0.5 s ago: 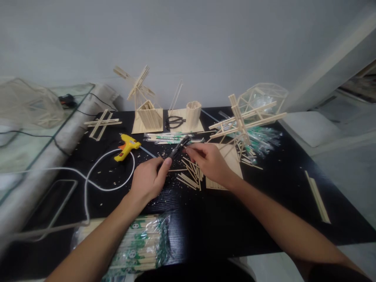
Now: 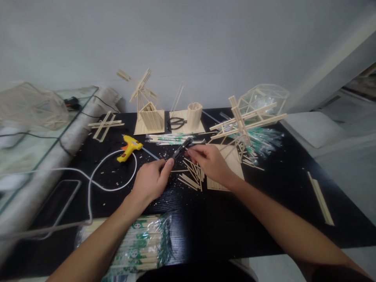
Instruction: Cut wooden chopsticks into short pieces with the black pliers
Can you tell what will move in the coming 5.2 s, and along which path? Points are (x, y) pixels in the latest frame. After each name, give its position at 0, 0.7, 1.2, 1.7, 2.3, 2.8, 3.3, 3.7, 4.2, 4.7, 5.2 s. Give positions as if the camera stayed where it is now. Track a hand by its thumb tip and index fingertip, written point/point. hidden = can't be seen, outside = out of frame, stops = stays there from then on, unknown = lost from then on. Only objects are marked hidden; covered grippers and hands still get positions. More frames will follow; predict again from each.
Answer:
black pliers: (177, 154) (173, 150) (170, 149) (145, 144) (134, 148) (135, 148) (139, 147) (145, 149) (143, 149) (171, 157) (174, 161)
bare wooden chopstick: hidden (189, 148) (190, 148) (162, 168) (159, 152) (158, 152) (159, 153) (165, 165) (168, 166) (188, 142) (185, 142)
short wooden chopstick piece: hidden hidden hidden hidden hidden hidden hidden (180, 170) (178, 187) (186, 164) (185, 167)
left hand: (172, 160)/(164, 178) (170, 157)/(163, 173) (172, 158)/(166, 170) (153, 149)/(164, 153) (143, 149)/(150, 145) (148, 156)/(152, 145) (156, 157)/(155, 146) (159, 155)/(157, 150) (163, 154)/(159, 150) (184, 177)/(178, 161) (183, 177)/(178, 161)
right hand: (189, 151)/(189, 160) (189, 149)/(184, 155) (190, 148)/(184, 144) (189, 146)/(193, 149) (191, 160)/(193, 156) (196, 161)/(194, 158) (187, 156)/(190, 155) (177, 164)/(178, 165) (170, 183)/(171, 180) (183, 154)/(185, 154) (181, 158)/(182, 157)

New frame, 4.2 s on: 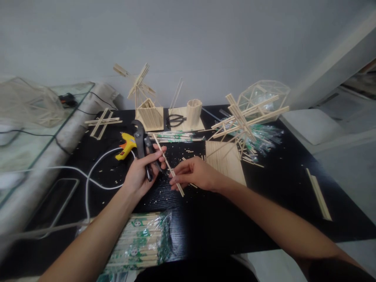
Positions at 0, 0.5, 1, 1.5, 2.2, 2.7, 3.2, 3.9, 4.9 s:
black pliers: (142, 146) (170, 154) (174, 158) (178, 162) (178, 161) (168, 151) (170, 151) (176, 156) (175, 157)
bare wooden chopstick: (168, 164) (187, 140) (185, 140) (183, 140) (185, 138) (190, 127) (182, 133) (175, 139) (179, 145)
short wooden chopstick piece: (178, 185) (186, 162) (185, 165) (185, 166) (185, 167) hidden hidden hidden hidden
left hand: (163, 152)/(158, 148) (184, 175)/(177, 159) (183, 175)/(178, 159) (183, 176)/(178, 163) (182, 173)/(175, 163) (171, 160)/(167, 158) (170, 159)/(165, 152) (173, 165)/(171, 161) (166, 169)/(166, 165)
right hand: (170, 181)/(171, 178) (183, 152)/(184, 152) (181, 156)/(182, 155) (180, 159)/(181, 157) (181, 159)/(183, 158) (188, 149)/(188, 150) (191, 148)/(187, 150) (190, 153)/(187, 159) (188, 153)/(187, 159)

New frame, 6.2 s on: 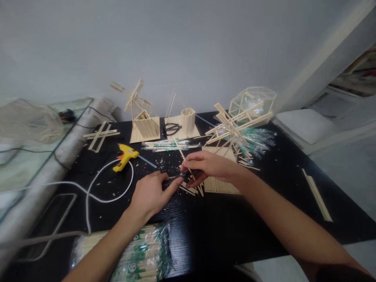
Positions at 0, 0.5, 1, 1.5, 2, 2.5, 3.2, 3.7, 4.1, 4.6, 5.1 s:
black pliers: (175, 180) (172, 171) (150, 154) (144, 151) (152, 151) (160, 153) (162, 153) (164, 155) (171, 165) (173, 168) (173, 168)
bare wooden chopstick: (184, 159) (187, 150) (169, 169) (164, 180) (170, 180) (174, 180) (174, 181) (174, 181) (181, 168) (179, 161) (179, 161)
short wooden chopstick piece: hidden hidden hidden hidden hidden hidden (177, 191) (177, 191) (182, 175) stops
left hand: (180, 178)/(167, 188) (174, 172)/(160, 184) (165, 165)/(162, 166) (160, 160)/(157, 169) (164, 161)/(162, 169) (169, 166)/(167, 166) (172, 168)/(169, 167) (172, 168)/(169, 169) (182, 185)/(175, 169) stops
right hand: (181, 164)/(184, 171) (183, 156)/(187, 163) (173, 178)/(176, 184) (180, 183)/(176, 177) (178, 171)/(175, 170) (173, 177)/(174, 181) (169, 183)/(172, 180) (168, 183)/(171, 181) (176, 164)/(179, 165) (175, 167)/(177, 167) (175, 170)/(176, 168)

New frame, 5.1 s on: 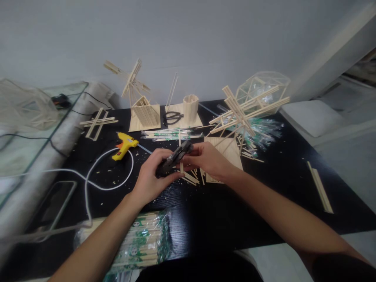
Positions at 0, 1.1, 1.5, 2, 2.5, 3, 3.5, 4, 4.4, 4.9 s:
bare wooden chopstick: (180, 150) (183, 142) (184, 143) (183, 144) (181, 142) (183, 146) (182, 146) stops
left hand: (182, 174)/(176, 159) (171, 160)/(165, 151) (171, 163)/(165, 162) (167, 167)/(162, 168) (167, 163)/(161, 163) (174, 160)/(161, 167) (171, 158)/(160, 172) (169, 156)/(161, 168) stops
right hand: (176, 160)/(177, 158) (191, 147)/(185, 151) (193, 148)/(187, 153) (192, 150)/(188, 157) (189, 147)/(186, 150) (193, 155)/(190, 156) (189, 147)/(190, 156) (183, 151)/(183, 154) (184, 150)/(186, 157) (181, 151)/(187, 159)

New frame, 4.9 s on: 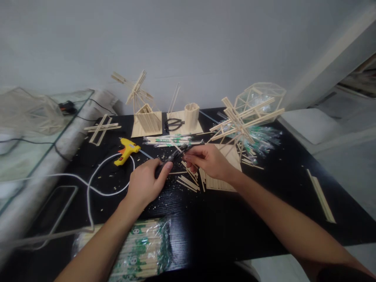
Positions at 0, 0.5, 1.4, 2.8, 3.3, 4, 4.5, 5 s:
black pliers: (172, 159) (174, 163) (173, 172) (171, 159) (170, 157) (153, 148) (147, 145) (151, 145)
bare wooden chopstick: (182, 153) (183, 155) (194, 166) hidden hidden hidden hidden hidden
left hand: (169, 163)/(162, 174) (173, 166)/(163, 180) (178, 172)/(163, 184) (173, 163)/(164, 176) (170, 162)/(162, 176) (148, 151)/(161, 160) (140, 148)/(158, 157) (147, 149)/(161, 157)
right hand: (182, 157)/(188, 165) (184, 162)/(188, 165) (188, 158)/(191, 162) (222, 186)/(226, 192) (250, 161)/(253, 162) (190, 158)/(186, 156) (196, 148)/(190, 148) (187, 149)/(181, 148)

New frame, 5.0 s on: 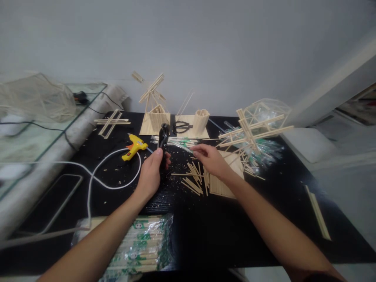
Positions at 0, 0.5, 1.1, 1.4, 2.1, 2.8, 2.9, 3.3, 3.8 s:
black pliers: (163, 144) (169, 146) (177, 156) (176, 156) (175, 162) (173, 163) (173, 163) (169, 160) (174, 165)
plastic-wrapped chopstick pair: (183, 146) (189, 133) (190, 124) (187, 126) (182, 136) (181, 143) stops
left hand: (160, 148)/(170, 157) (168, 153)/(172, 158) (179, 163)/(169, 156) (178, 162)/(166, 154) (179, 169)/(166, 163) (178, 169)/(166, 166) (177, 168)/(165, 165) (175, 165)/(163, 162) (178, 171)/(167, 167)
right hand: (195, 152)/(190, 150) (193, 152)/(192, 152) (195, 152)/(196, 150) (195, 153)/(194, 149) (191, 156)/(189, 153) (192, 159)/(188, 159) (192, 160)/(188, 160) (192, 161)/(188, 162) (193, 161)/(190, 163)

